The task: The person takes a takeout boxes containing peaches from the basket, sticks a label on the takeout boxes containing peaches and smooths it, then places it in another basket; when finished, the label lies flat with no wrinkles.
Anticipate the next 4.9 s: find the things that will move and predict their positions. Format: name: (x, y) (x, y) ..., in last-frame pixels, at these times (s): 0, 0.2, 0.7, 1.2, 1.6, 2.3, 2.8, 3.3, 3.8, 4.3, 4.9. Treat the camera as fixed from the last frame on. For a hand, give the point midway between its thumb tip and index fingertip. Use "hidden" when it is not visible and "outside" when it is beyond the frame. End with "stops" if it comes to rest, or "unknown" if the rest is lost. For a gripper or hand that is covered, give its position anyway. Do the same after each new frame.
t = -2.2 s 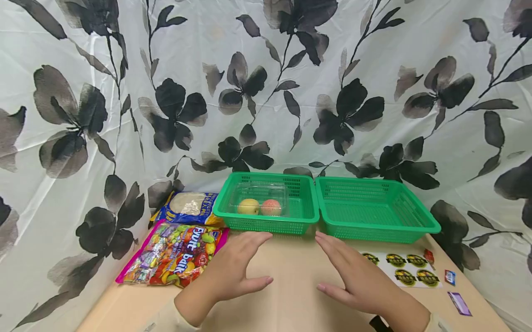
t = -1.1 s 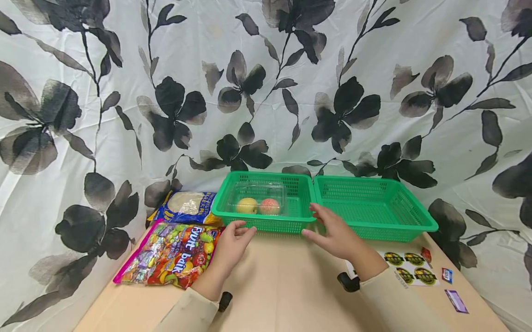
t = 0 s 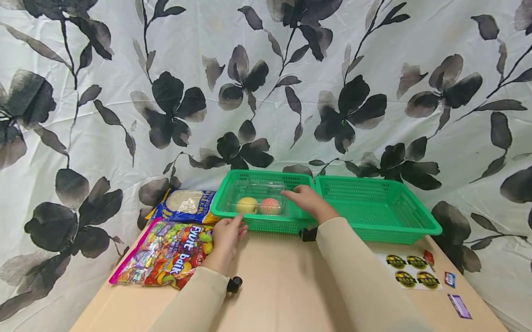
clear plastic box of peaches: (258, 198) (258, 198) (259, 199) (258, 199) (259, 199) (261, 193) (273, 186) (280, 194) (287, 223) (284, 263) (284, 267)
right hand: (286, 192) (284, 191) (282, 192) (279, 196) (280, 198) (287, 190) (303, 183) (314, 191) (323, 219) (322, 262) (320, 268)

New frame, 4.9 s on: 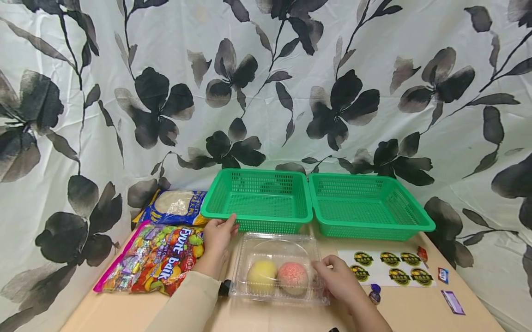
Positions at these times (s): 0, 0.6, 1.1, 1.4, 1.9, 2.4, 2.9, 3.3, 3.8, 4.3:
black and gold label sticker: (362, 258) (362, 258) (362, 258) (362, 258) (363, 259) (363, 258) (366, 257) (367, 259) (366, 250) (326, 244)
left hand: (230, 217) (239, 234) (237, 254) (240, 271) (240, 276) (240, 277) (240, 277) (240, 277) (235, 268) (252, 261)
right hand: (314, 268) (328, 263) (374, 257) (376, 260) (377, 262) (378, 261) (378, 259) (378, 261) (377, 252) (337, 247)

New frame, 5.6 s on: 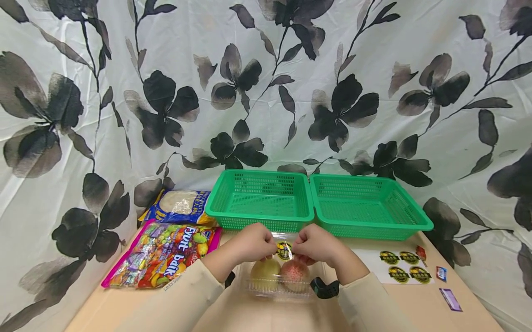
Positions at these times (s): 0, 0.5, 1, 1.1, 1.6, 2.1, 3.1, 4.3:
left hand: (270, 255) (263, 253) (265, 254) (265, 255) (274, 262) (275, 256) (258, 228) (245, 265)
right hand: (292, 253) (292, 258) (291, 260) (292, 260) (293, 260) (298, 257) (368, 219) (385, 224)

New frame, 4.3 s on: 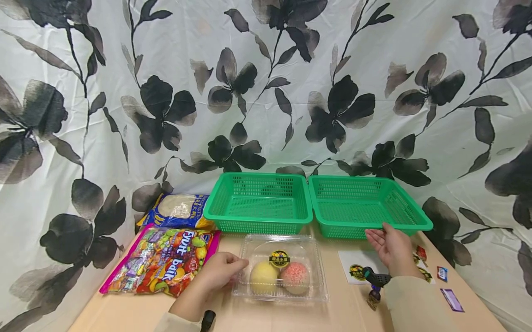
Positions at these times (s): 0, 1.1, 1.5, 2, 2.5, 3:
clear plastic box of peaches: (279, 268) (294, 241) (316, 209) (332, 190) (350, 197) (353, 205)
black and gold label sticker: (279, 259) (293, 232) (317, 200) (335, 183) (351, 189) (355, 199)
left hand: (243, 269) (253, 236) (278, 206) (302, 187) (321, 190) (327, 198)

